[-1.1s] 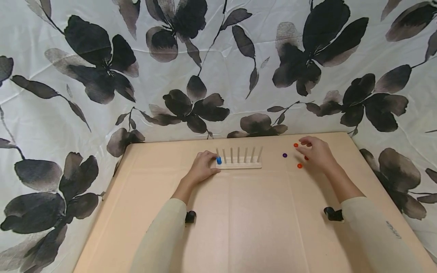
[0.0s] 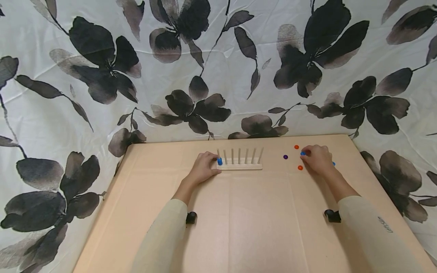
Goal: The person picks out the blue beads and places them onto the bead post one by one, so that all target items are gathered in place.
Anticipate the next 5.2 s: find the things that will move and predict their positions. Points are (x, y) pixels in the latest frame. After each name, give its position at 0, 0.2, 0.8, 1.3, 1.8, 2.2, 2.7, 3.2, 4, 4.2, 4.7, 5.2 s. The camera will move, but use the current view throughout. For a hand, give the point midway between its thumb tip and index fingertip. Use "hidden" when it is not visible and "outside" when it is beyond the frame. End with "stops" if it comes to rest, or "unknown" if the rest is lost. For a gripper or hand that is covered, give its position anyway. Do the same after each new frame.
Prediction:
blue bead: (303, 154) (303, 154) (303, 153) (299, 148) (283, 144) (270, 139) (246, 136) (226, 140) (218, 147) (218, 148) (219, 149) (220, 157)
right hand: (302, 154) (302, 154) (302, 153) (298, 149) (282, 145) (268, 141) (244, 137) (225, 141) (216, 149) (217, 150) (218, 151) (221, 147)

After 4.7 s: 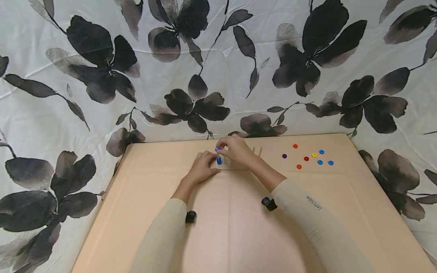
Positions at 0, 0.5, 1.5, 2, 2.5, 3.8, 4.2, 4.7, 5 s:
blue bead: (217, 149) (218, 158) stops
blue bead: (320, 162) (320, 162) (320, 162) (320, 162) (320, 162) (319, 163) (313, 158) (295, 149) (284, 144)
right hand: (216, 151) (219, 148) (277, 146) (307, 157) (319, 162) (318, 165) (311, 161) (295, 152) (283, 147)

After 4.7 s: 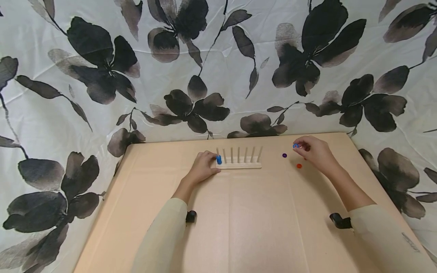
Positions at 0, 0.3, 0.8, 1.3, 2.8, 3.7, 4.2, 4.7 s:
blue bead: (295, 146) (284, 140) (261, 137) (240, 139) (217, 148) (218, 158) stops
right hand: (295, 148) (283, 143) (260, 139) (239, 141) (215, 150) (223, 147) (251, 147) (287, 154)

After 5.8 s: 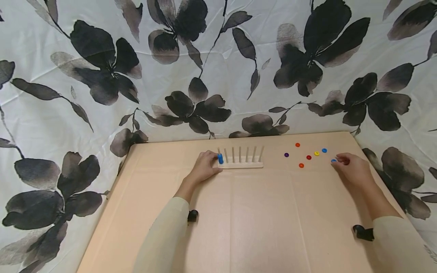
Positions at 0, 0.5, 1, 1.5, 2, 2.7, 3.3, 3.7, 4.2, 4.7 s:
blue bead: (334, 161) (335, 166) (336, 170) (334, 168) (321, 157) (290, 145) (259, 143) (239, 143) (224, 146) (218, 149)
right hand: (336, 159) (337, 167) (338, 171) (334, 169) (321, 158) (290, 148) (258, 145) (237, 146) (222, 148) (216, 150)

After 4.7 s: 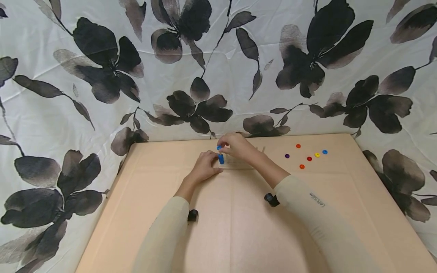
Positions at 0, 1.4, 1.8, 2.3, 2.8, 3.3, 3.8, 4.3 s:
right hand: (217, 149) (227, 145) (250, 146) (287, 148) (315, 148) (326, 151) stops

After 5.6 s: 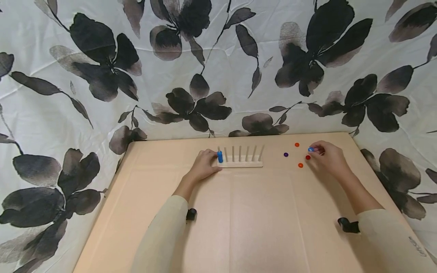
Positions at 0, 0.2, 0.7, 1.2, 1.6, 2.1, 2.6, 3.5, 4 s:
blue bead: (311, 149) (306, 147) (285, 142) (258, 140) (234, 143) (221, 142) (218, 146) (219, 151) (219, 151)
right hand: (311, 152) (306, 149) (284, 144) (256, 142) (233, 144) (220, 143) (215, 148) (217, 148) (224, 145)

